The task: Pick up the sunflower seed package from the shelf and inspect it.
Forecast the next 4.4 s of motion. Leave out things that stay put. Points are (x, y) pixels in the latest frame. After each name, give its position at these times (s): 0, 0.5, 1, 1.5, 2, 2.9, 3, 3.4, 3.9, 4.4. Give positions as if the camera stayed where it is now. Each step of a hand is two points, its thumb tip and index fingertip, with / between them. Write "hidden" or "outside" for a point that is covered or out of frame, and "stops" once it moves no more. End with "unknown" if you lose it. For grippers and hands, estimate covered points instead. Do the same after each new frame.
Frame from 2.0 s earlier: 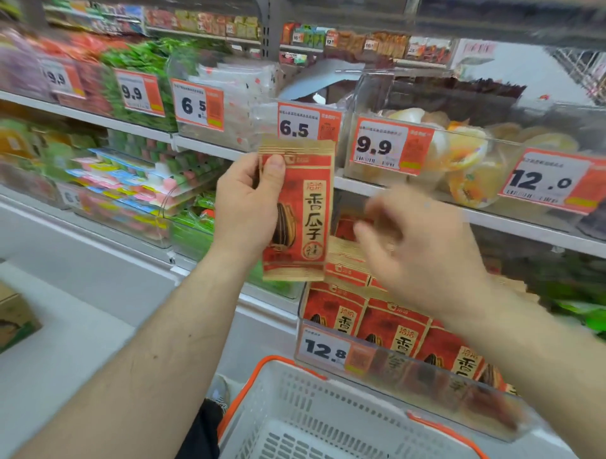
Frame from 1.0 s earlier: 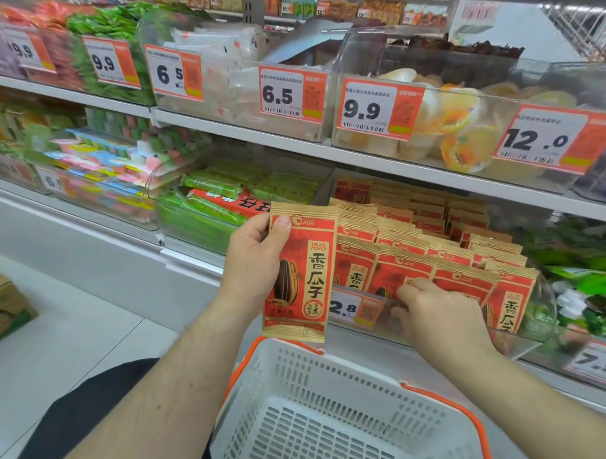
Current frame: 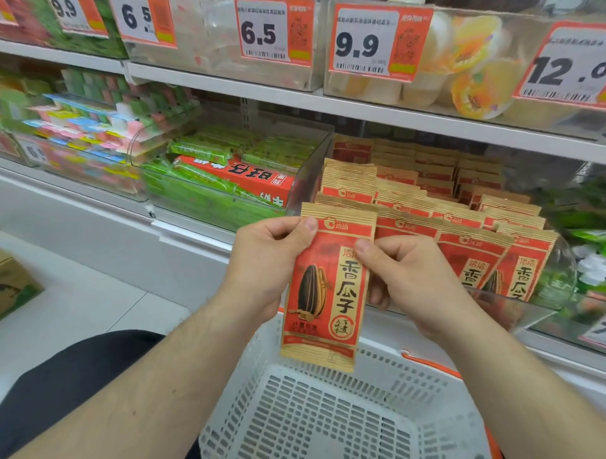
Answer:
red and tan sunflower seed packet: (329, 287) (317, 279) (305, 270) (303, 258) (310, 304) (313, 299) (312, 299) (303, 282) (299, 273) (295, 270)
left hand: (314, 221)/(325, 225) (302, 216)/(312, 220) (285, 208)/(295, 214) (273, 205)/(295, 216) (332, 241)/(336, 259) (318, 246)/(335, 260) (318, 244)/(332, 256) (310, 236)/(315, 248) (297, 222)/(303, 238) (290, 222)/(302, 230)
right hand: (354, 240)/(352, 274) (340, 265)/(344, 289) (321, 298)/(320, 294) (318, 306)/(317, 259) (335, 257)/(337, 287) (322, 271)/(330, 303) (321, 270)/(323, 303) (316, 289)/(336, 314) (314, 308)/(321, 331) (299, 311)/(315, 318)

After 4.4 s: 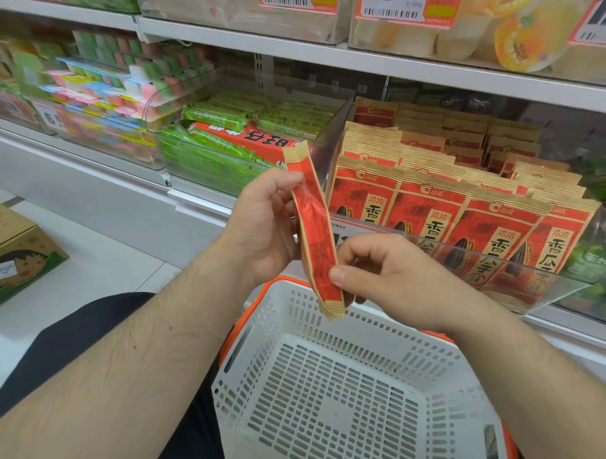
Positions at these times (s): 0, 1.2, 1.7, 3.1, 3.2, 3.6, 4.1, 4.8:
red and tan sunflower seed packet: (315, 232) (346, 237) (334, 233) (314, 206) (316, 209) (316, 228) (335, 254) (318, 232)
left hand: (312, 181)/(322, 193) (316, 189)/(341, 196) (302, 184)/(327, 190) (281, 173)/(281, 185) (297, 171)/(301, 191) (323, 182)/(321, 200) (348, 209)/(340, 213) (310, 181)/(319, 183)
right hand: (319, 273)/(335, 281) (380, 197)/(371, 215) (360, 212)/(355, 237) (323, 271)/(338, 236) (325, 273)/(338, 240) (322, 241)/(334, 248) (354, 221)/(354, 246) (333, 271)/(331, 237)

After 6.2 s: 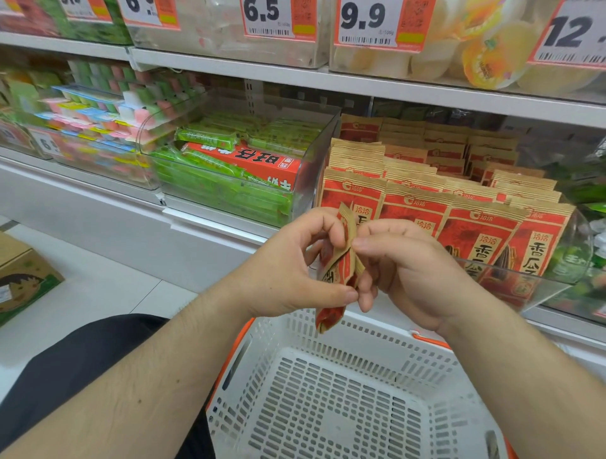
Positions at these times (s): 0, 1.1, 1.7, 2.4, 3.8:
red and tan sunflower seed packet: (339, 268) (301, 218) (297, 201) (306, 205) (378, 117)
left hand: (353, 292)/(337, 248) (289, 186)/(292, 171) (280, 177)/(316, 172) (298, 184)/(327, 182) (346, 155)/(345, 167)
right hand: (350, 246)/(357, 265) (322, 288)/(345, 248) (320, 270)/(330, 208) (330, 245)/(355, 172) (385, 124)/(371, 110)

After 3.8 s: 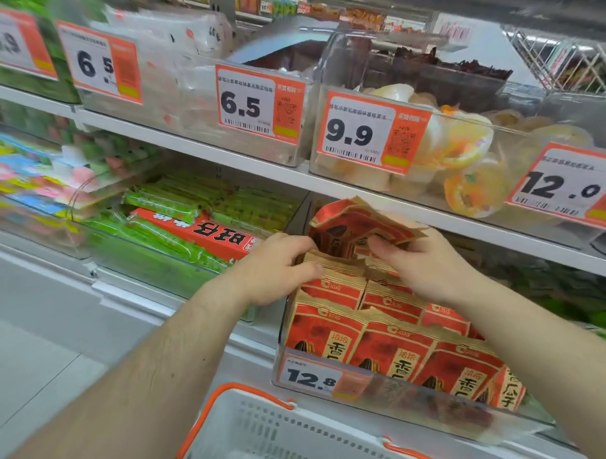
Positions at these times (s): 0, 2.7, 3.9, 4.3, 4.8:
red and tan sunflower seed packet: hidden hidden (333, 264) (334, 375) (341, 404)
left hand: (324, 263)/(321, 269) (321, 285)/(322, 265) (308, 228)/(305, 215) (319, 315)/(337, 315) (319, 332)/(334, 353)
right hand: (367, 235)/(352, 220) (306, 236)/(314, 242) (360, 202)/(378, 212) (374, 289)/(368, 306) (376, 340)/(369, 364)

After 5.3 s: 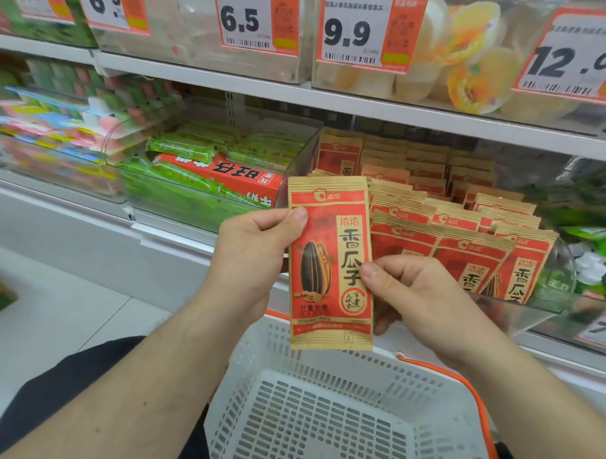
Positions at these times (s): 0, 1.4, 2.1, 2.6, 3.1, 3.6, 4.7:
red and tan sunflower seed packet: (330, 263) (322, 253) (347, 304) (346, 303) (337, 288) (336, 281) (351, 267)
left hand: (306, 209)/(320, 218) (338, 233)/(298, 223) (372, 279)/(341, 278) (347, 258)/(333, 274) (335, 245)/(323, 254) (328, 238)/(329, 242) (328, 234)/(317, 244)
right hand: (362, 270)/(348, 295) (318, 327)/(319, 248) (369, 248)/(364, 276) (361, 271)/(367, 296) (341, 308)/(384, 342) (345, 326)/(367, 348) (342, 275)/(384, 230)

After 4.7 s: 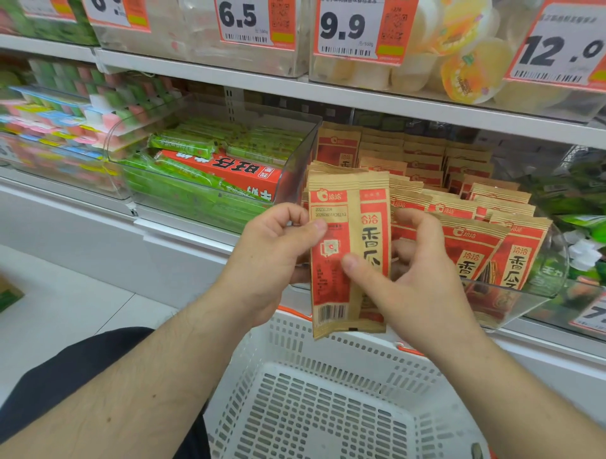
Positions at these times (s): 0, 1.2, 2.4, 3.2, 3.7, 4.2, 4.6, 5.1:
red and tan sunflower seed packet: (348, 254) (330, 249) (346, 280) (341, 278) (341, 270) (353, 283) (358, 287) (363, 289)
left hand: (326, 222)/(315, 231) (302, 208)/(297, 223) (364, 272)/(328, 266) (341, 242)/(339, 250) (337, 237)/(348, 239) (367, 268)/(351, 266) (364, 322)/(333, 274) (356, 334)/(341, 286)
right hand: (340, 260)/(381, 218) (352, 259)/(352, 286) (372, 248)/(358, 258) (349, 275)/(366, 303) (345, 320)/(361, 339) (353, 302)/(385, 297) (384, 275)/(366, 306) (376, 246)/(359, 293)

